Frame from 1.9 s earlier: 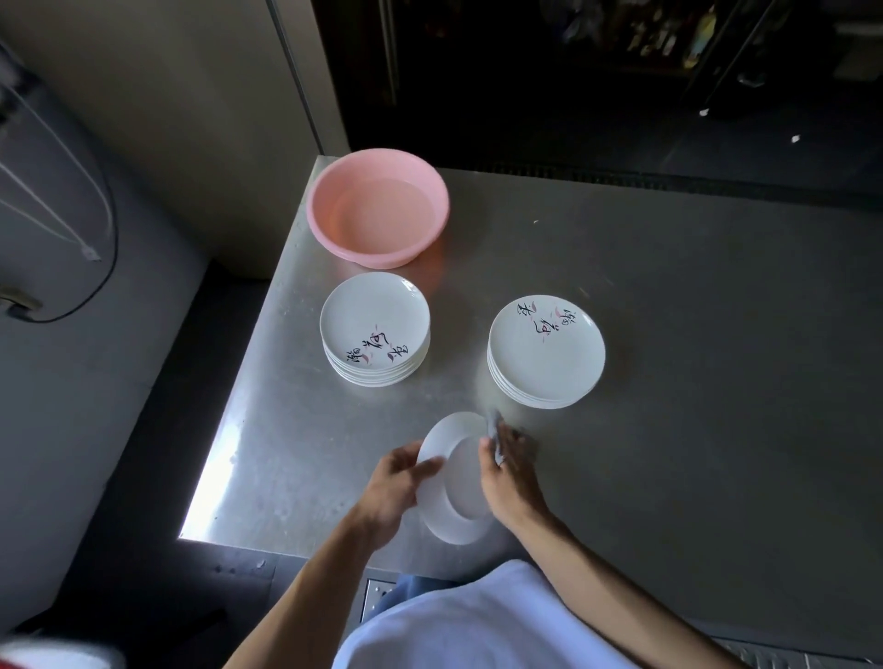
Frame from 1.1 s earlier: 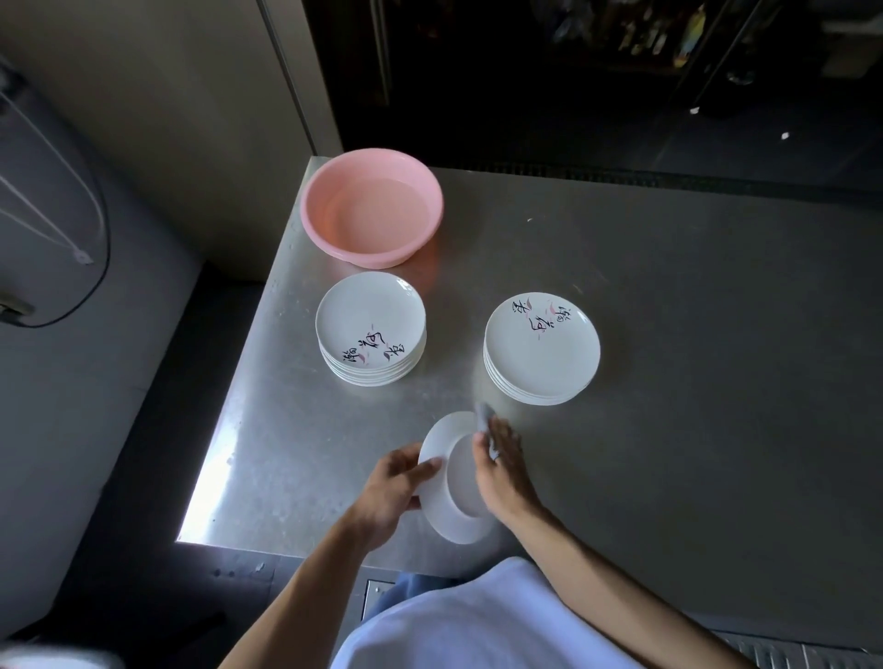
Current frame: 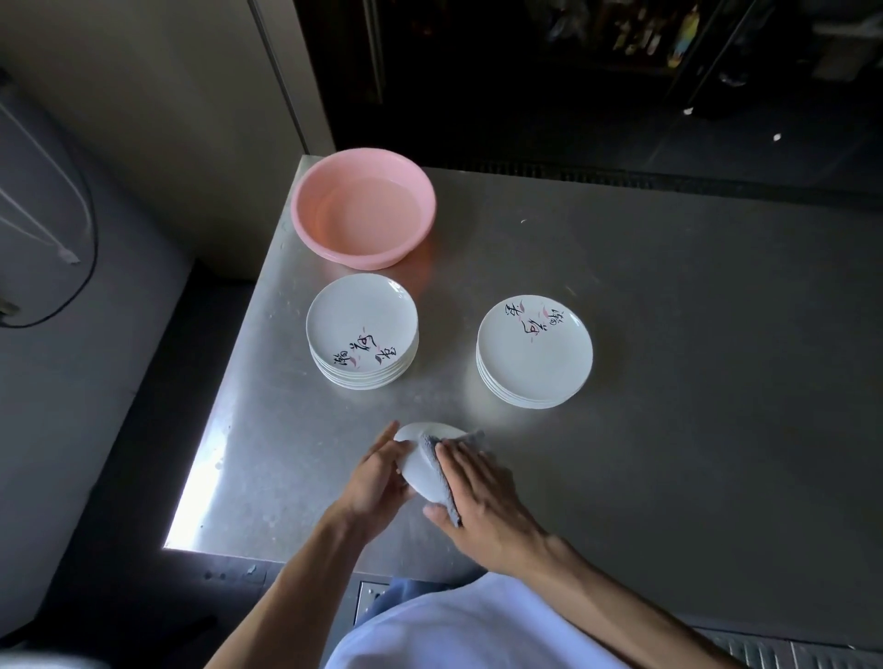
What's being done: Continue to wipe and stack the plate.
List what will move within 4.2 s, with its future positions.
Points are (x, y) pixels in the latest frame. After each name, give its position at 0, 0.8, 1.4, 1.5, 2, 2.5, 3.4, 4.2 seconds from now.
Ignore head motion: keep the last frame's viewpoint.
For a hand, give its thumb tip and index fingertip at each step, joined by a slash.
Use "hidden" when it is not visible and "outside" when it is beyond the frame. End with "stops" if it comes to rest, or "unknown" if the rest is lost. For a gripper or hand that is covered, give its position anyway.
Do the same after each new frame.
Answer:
white plate with calligraphy: (439, 466) (446, 476) (439, 457) (448, 453) (451, 345) (514, 338) (540, 346) (540, 346)
gray cloth: (444, 466) (487, 436) (475, 417) (452, 425) (482, 463) (485, 444) (462, 392) (415, 354)
left hand: (414, 446)/(413, 422) (393, 451)/(412, 454) (385, 425)/(408, 430) (391, 419)/(415, 429) (396, 328)/(417, 322) (463, 309)/(478, 315) (423, 316)/(424, 317) (310, 335)/(318, 339)
right hand: (430, 501)/(441, 449) (476, 429)/(475, 412) (442, 462)/(448, 427) (416, 461)/(415, 430) (486, 454)/(478, 430) (491, 425)/(475, 421) (468, 366)/(452, 368) (411, 308)/(408, 311)

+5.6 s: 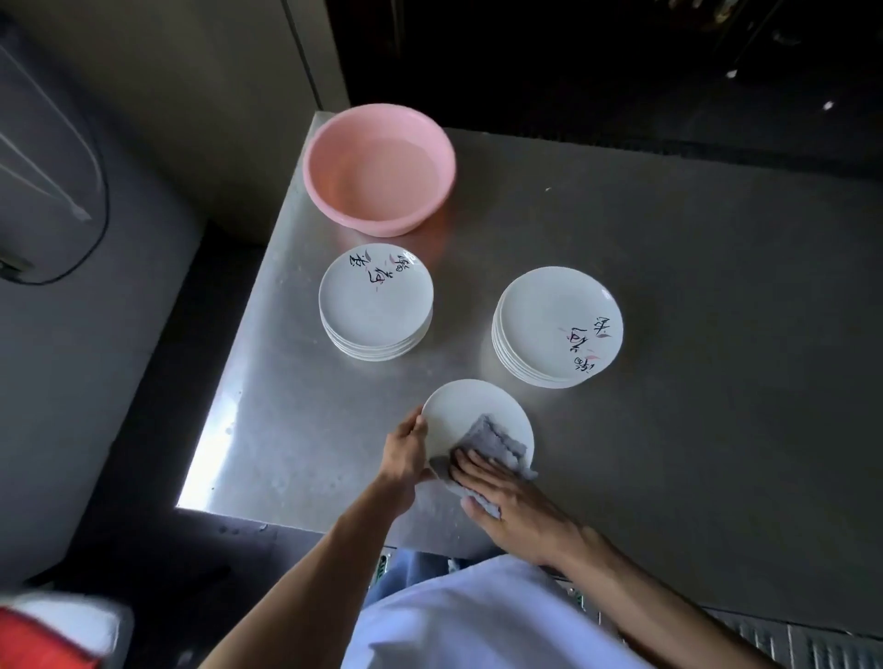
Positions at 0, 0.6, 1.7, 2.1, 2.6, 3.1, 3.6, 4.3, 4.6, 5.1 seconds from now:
white plate with calligraphy: (477, 436) (472, 435) (474, 442) (480, 449) (468, 444) (467, 446) (471, 449) (464, 450) (471, 451) (460, 446)
gray cloth: (483, 452) (476, 443) (453, 415) (452, 423) (445, 417) (496, 416) (495, 419) (498, 421) (475, 419) (505, 429)
left hand: (423, 414)/(439, 402) (418, 418)/(435, 404) (432, 442)/(426, 444) (449, 460)/(456, 438) (432, 450)/(422, 443) (436, 472)/(451, 439) (439, 459)/(441, 418) (427, 455)/(424, 435) (436, 467)/(448, 432) (418, 447)/(412, 431)
right hand: (461, 493)/(454, 466) (465, 477)/(451, 458) (442, 426)/(428, 402) (439, 445)/(429, 417) (439, 430)/(435, 409) (466, 426)/(478, 405) (466, 430)/(478, 409) (464, 427)/(482, 415) (458, 431)/(468, 412) (479, 444)/(494, 424)

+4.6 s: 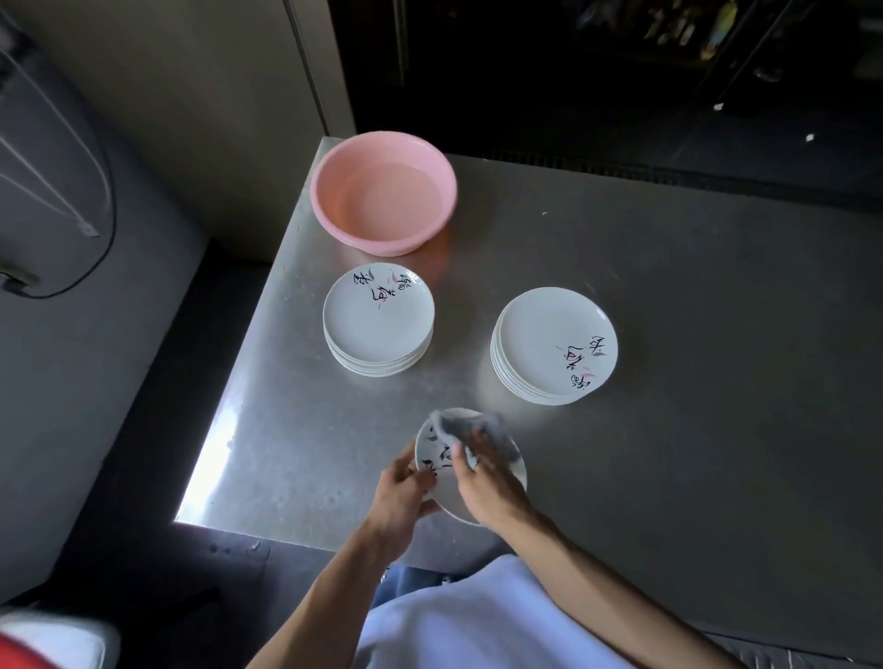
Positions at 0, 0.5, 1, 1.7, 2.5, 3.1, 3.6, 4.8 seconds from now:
white plate with calligraphy: (470, 466) (459, 461) (475, 423) (444, 465) (466, 458) (458, 444) (456, 462) (462, 469)
gray cloth: (475, 435) (504, 445) (457, 436) (503, 411) (453, 437) (489, 411) (441, 431) (453, 429)
left hand: (436, 482)/(448, 446) (418, 462)/(412, 446) (425, 420)/(446, 421) (399, 455)/(401, 463) (434, 448)/(448, 435) (434, 454)/(436, 441) (444, 461)/(450, 444) (442, 448)/(456, 437)
right hand: (458, 446)/(467, 428) (478, 459)/(493, 439) (470, 450)/(446, 415) (494, 411)/(487, 422) (442, 454)/(435, 416) (481, 413)/(475, 380) (436, 457)/(428, 420) (438, 441)/(442, 407)

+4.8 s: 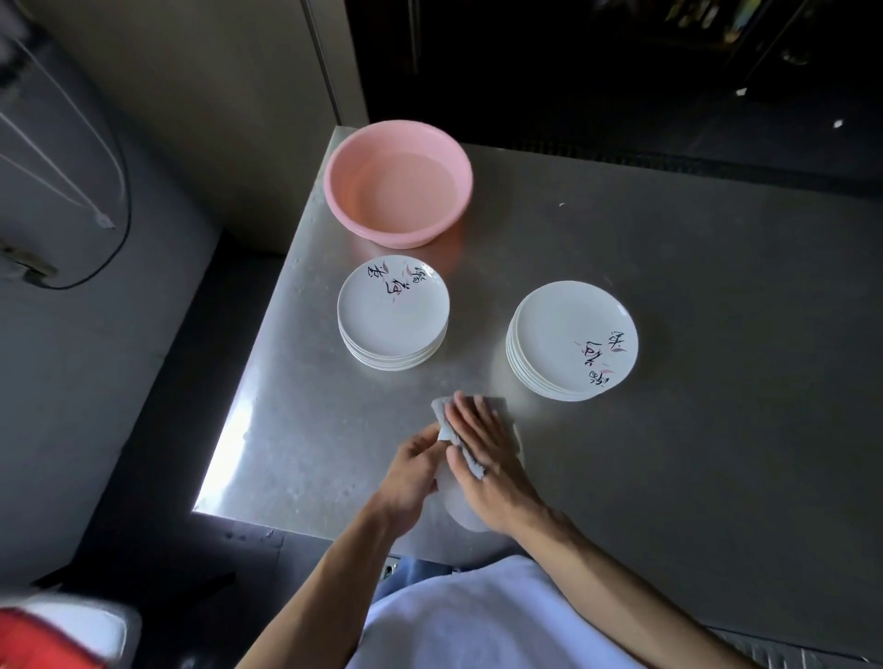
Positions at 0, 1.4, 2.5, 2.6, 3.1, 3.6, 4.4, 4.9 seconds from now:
white plate with calligraphy: (477, 465) (463, 458) (463, 480) (458, 480) (446, 462) (427, 371) (562, 335) (576, 341)
gray cloth: (469, 425) (467, 412) (519, 415) (504, 423) (477, 426) (485, 426) (520, 464) (524, 462)
left hand: (457, 444)/(472, 433) (438, 453)/(454, 443) (420, 442)/(434, 434) (408, 448)/(425, 438) (388, 431)/(409, 422) (365, 367)/(372, 343) (515, 315)/(523, 299) (518, 352)/(531, 330)
right hand: (454, 437)/(457, 402) (456, 432)/(452, 393) (516, 411)/(504, 408) (495, 422)/(482, 397) (458, 469)/(453, 441) (490, 455)/(473, 425) (524, 448)/(546, 463) (527, 440)/(547, 459)

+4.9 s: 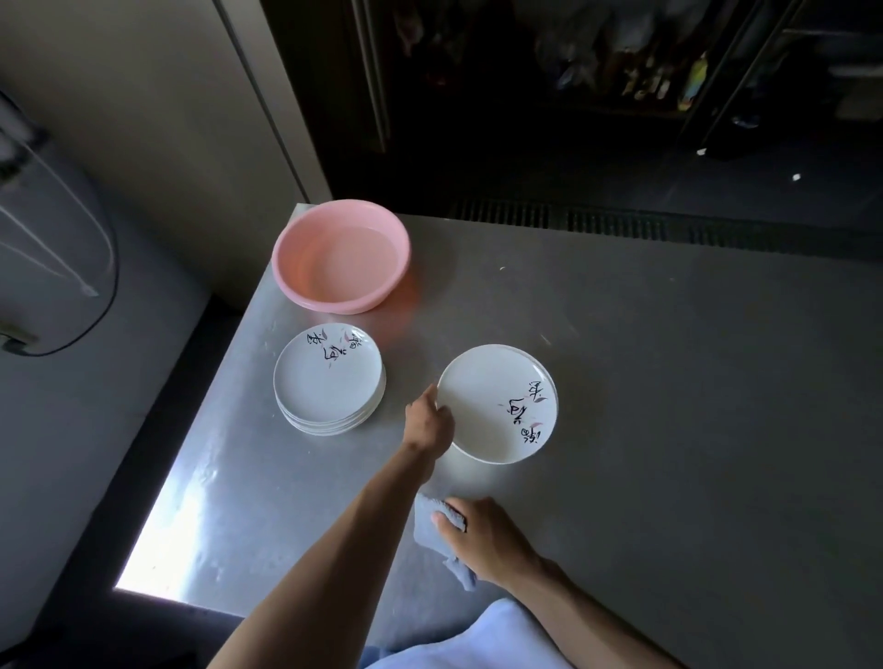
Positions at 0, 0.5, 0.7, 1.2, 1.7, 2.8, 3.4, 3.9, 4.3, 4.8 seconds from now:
white plate with calligraphy: (327, 372) (327, 372) (327, 372) (325, 374) (341, 459) (403, 536) (402, 520) (405, 535) (411, 528) (388, 521)
gray cloth: (437, 531) (407, 462) (382, 406) (376, 385) (387, 425) (445, 501) (374, 501) (432, 490) (400, 496) (431, 499)
left hand: (438, 416)/(457, 392) (359, 399)/(352, 374) (297, 399)/(282, 373) (273, 377)/(278, 389) (288, 428)/(311, 420) (359, 511)/(380, 501) (365, 534)/(364, 538) (369, 559)/(388, 506) (370, 536)/(365, 531) (360, 555)/(370, 527)
right hand: (440, 508)/(463, 528) (413, 441)/(406, 445) (385, 394)/(381, 397) (374, 353)/(368, 354) (384, 434)/(384, 404) (402, 506)/(423, 480) (364, 519)/(359, 490) (414, 494)/(433, 482) (389, 511)/(399, 490) (400, 494)/(425, 484)

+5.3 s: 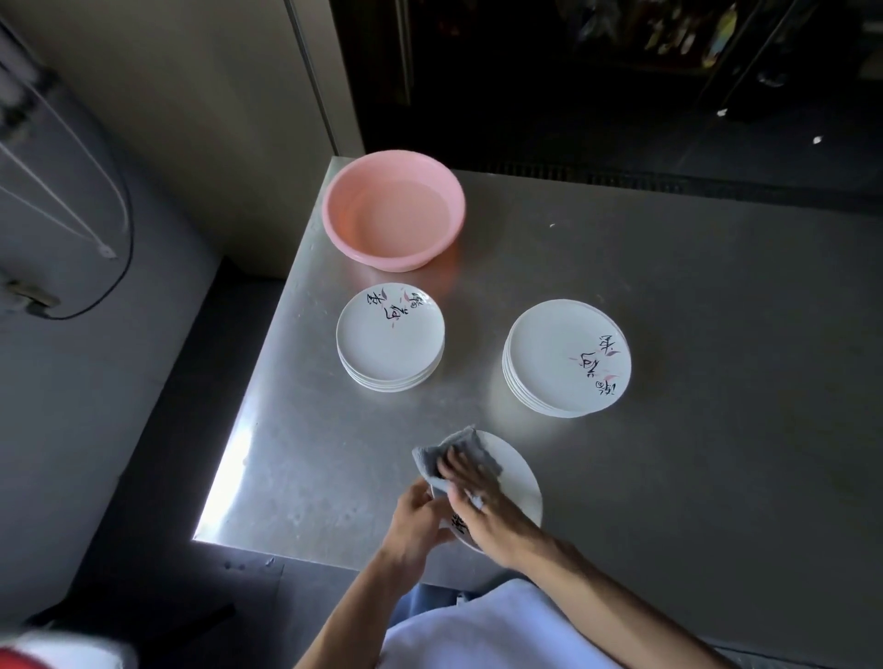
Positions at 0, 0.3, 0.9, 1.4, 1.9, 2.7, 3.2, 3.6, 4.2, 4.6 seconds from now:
white plate with calligraphy: (487, 492) (470, 468) (479, 486) (465, 484) (455, 477) (474, 449) (453, 475) (461, 485) (478, 485) (478, 485)
gray cloth: (454, 459) (488, 441) (450, 449) (496, 452) (482, 448) (456, 459) (523, 447) (479, 452) (457, 446) (470, 445)
left hand: (458, 511)/(469, 489) (439, 486)/(438, 478) (449, 500)/(461, 482) (432, 505)/(428, 480) (425, 499)/(427, 489) (441, 442)/(447, 417) (397, 464)/(417, 472) (417, 466)/(429, 474) (443, 465)/(461, 457) (449, 469)/(459, 462)
right hand: (451, 486)/(443, 458) (461, 438)/(475, 426) (449, 471)/(444, 445) (470, 461)/(477, 447) (459, 455)/(464, 439) (466, 483)/(443, 440) (503, 439)/(489, 447) (452, 469)/(458, 450) (446, 467)/(443, 438) (466, 462)/(459, 430)

